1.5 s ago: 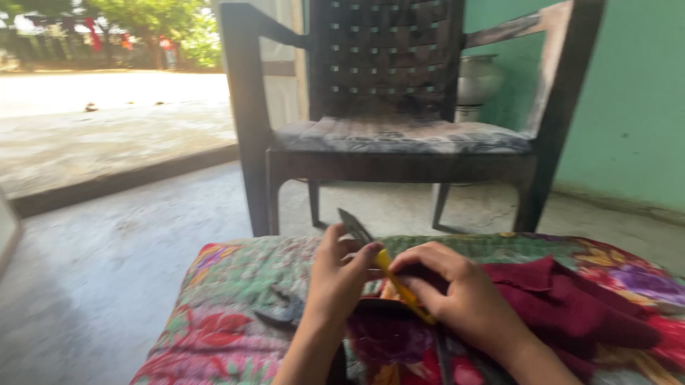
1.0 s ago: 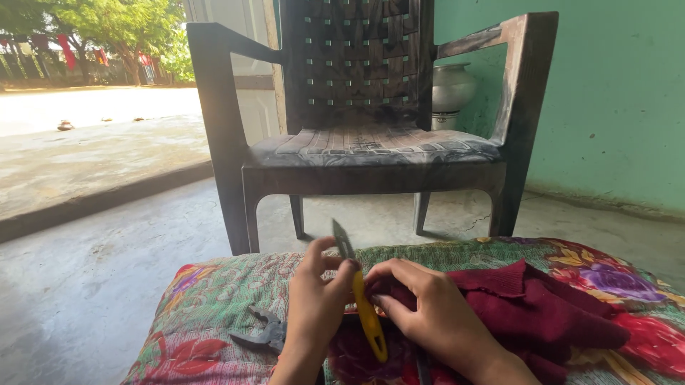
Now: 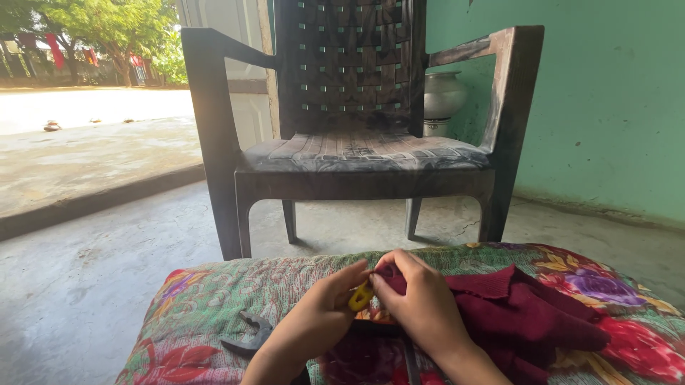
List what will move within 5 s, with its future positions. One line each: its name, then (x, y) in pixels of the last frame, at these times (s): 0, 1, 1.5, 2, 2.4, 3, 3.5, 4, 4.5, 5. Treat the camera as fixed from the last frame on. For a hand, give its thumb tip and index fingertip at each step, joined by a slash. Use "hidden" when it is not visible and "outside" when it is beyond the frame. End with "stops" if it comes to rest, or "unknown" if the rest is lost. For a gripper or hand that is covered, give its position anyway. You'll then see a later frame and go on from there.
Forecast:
maroon cloth: (503, 315) (506, 318) (487, 320) (462, 298) (482, 318) (507, 317) stops
left hand: (351, 319)/(370, 262) (353, 305)/(363, 257) (359, 297)/(370, 264) (365, 296)/(368, 257) (366, 297)/(369, 263) (363, 300)/(367, 255) (363, 302)/(371, 257) (370, 287)/(364, 249) (367, 299)/(346, 227) (365, 298)/(359, 239)
right hand: (375, 279)/(383, 268) (373, 298)/(375, 286) (371, 294)/(376, 280) (383, 297)/(384, 276) (377, 294)/(379, 276) (382, 280)/(381, 266) (382, 279)/(383, 263) (376, 280)/(378, 267) (371, 284)/(376, 272) (375, 281)/(379, 268)

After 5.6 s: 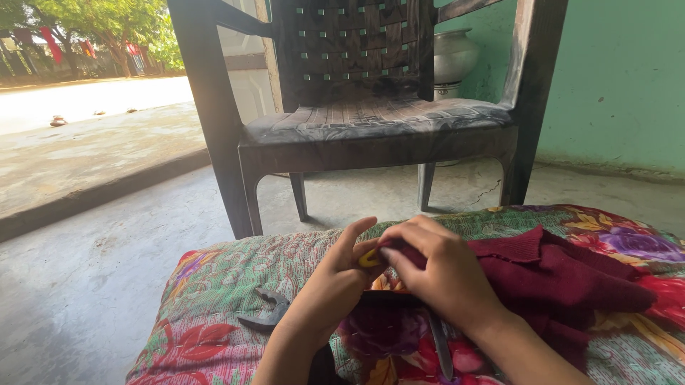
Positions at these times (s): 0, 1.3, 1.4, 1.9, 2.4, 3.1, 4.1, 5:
yellow-handled peeler knife: (375, 257) (387, 252) (378, 248) (372, 244) (378, 247) (380, 246) (387, 247) (387, 248)
left hand: (364, 285)/(375, 224) (380, 262)/(381, 247) (376, 254)/(377, 247) (364, 245)/(373, 244) (369, 247)/(376, 243) (371, 253)/(376, 240) (375, 254)/(378, 245) (377, 255)/(382, 249)
right hand: (385, 254)/(382, 241) (402, 244)/(403, 232) (399, 247)/(399, 233) (385, 256)/(383, 241) (393, 257)/(394, 244) (392, 259)/(394, 242) (401, 256)/(405, 243) (401, 255)/(407, 242)

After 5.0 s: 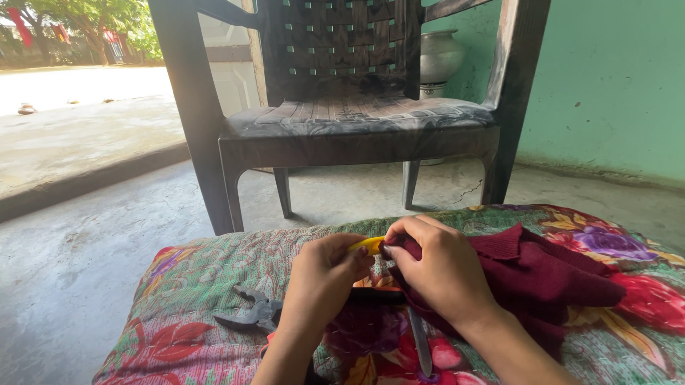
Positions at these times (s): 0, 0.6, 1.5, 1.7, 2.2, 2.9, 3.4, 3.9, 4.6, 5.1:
yellow-handled peeler knife: (376, 244) (380, 246) (371, 243) (371, 246) (372, 245) (377, 250) (381, 240) (356, 239) (369, 249) (377, 251)
left hand: (365, 250)/(370, 244) (358, 244)/(366, 245) (358, 260)/(363, 238) (350, 255)/(360, 238) (362, 260)/(363, 238) (365, 261)/(367, 248) (351, 240)/(355, 242) (324, 233)/(329, 232) (364, 251)/(371, 241) (366, 246)/(373, 248)
right hand: (389, 251)/(395, 238) (397, 243)/(399, 232) (375, 256)/(379, 239) (386, 245)/(391, 223) (390, 253)/(386, 238) (395, 244)/(401, 232) (416, 239)/(412, 228) (398, 240)/(397, 227) (415, 224)/(408, 217) (411, 241)/(396, 238)

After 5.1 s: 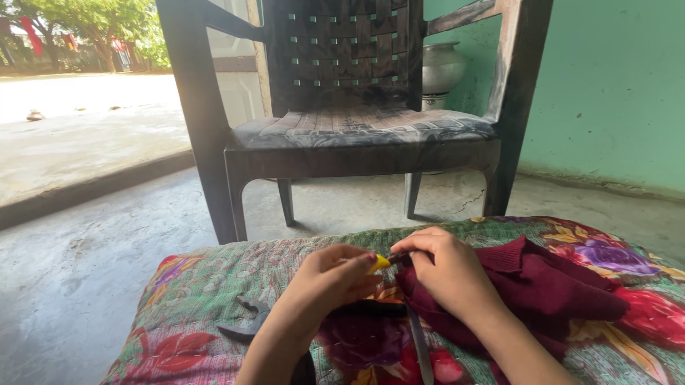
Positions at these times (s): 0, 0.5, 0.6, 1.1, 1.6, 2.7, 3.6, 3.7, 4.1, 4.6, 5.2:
yellow-handled peeler knife: (378, 262) (375, 268) (373, 266) (366, 269) (363, 271) (363, 273) (366, 274) (364, 274) (363, 271) (357, 274) (358, 278)
left hand: (367, 257)/(373, 258) (366, 270)/(377, 258) (362, 272)/(373, 260) (358, 284)/(373, 260) (355, 278)/(373, 268) (354, 273)/(370, 267) (355, 277)/(372, 266) (354, 278)/(371, 269) (355, 276)/(371, 263) (362, 274)/(363, 258) (361, 266)/(368, 264)
right hand: (412, 252)/(397, 249) (415, 249)/(403, 236) (417, 245)/(407, 230) (407, 246)/(392, 233) (409, 248)/(398, 241) (413, 252)/(391, 246) (417, 252)/(397, 249) (417, 254)/(395, 253) (411, 249)/(400, 249) (391, 251)/(396, 250) (386, 248)/(391, 254)

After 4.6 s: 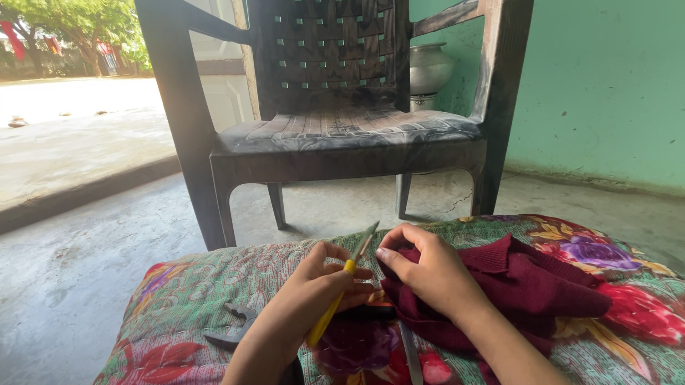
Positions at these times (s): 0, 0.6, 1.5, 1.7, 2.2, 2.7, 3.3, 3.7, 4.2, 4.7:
left hand: (350, 276)/(352, 260) (350, 269)/(356, 266) (362, 272)/(363, 281) (363, 271)/(361, 284) (362, 270)/(363, 274) (361, 271)/(363, 272) (364, 273)/(364, 276) (362, 275)/(360, 269) (363, 275)/(362, 271) (366, 276)/(366, 275)
right hand: (379, 253)/(384, 251) (374, 250)/(379, 255) (378, 253)/(378, 241) (370, 259)/(370, 244) (377, 261)/(385, 255) (379, 260)/(383, 249) (381, 256)/(376, 248) (381, 255)/(379, 245) (375, 262)/(375, 252) (378, 259)/(380, 246)

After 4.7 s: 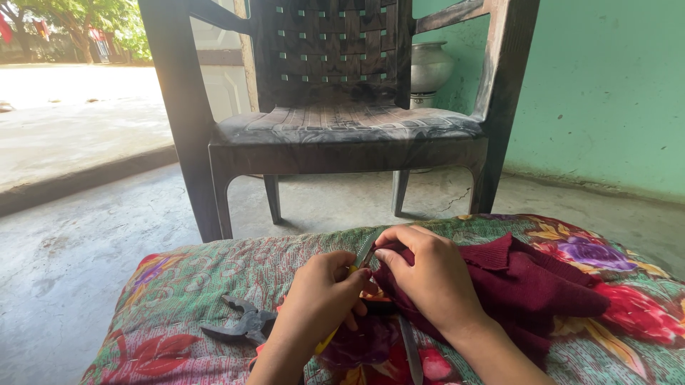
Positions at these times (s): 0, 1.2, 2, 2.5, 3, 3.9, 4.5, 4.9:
left hand: (367, 272)/(366, 271) (365, 268)/(329, 241) (366, 271)/(361, 277) (370, 271)/(361, 272) (369, 272)/(344, 248) (365, 273)/(344, 243) (371, 275)/(348, 246) (369, 281)/(351, 249)
right hand: (380, 254)/(382, 242) (384, 249)/(375, 237) (376, 256)/(387, 252) (371, 258)/(368, 246) (374, 249)/(376, 241) (372, 266)/(370, 259) (375, 257)/(375, 253) (379, 252)/(381, 248)

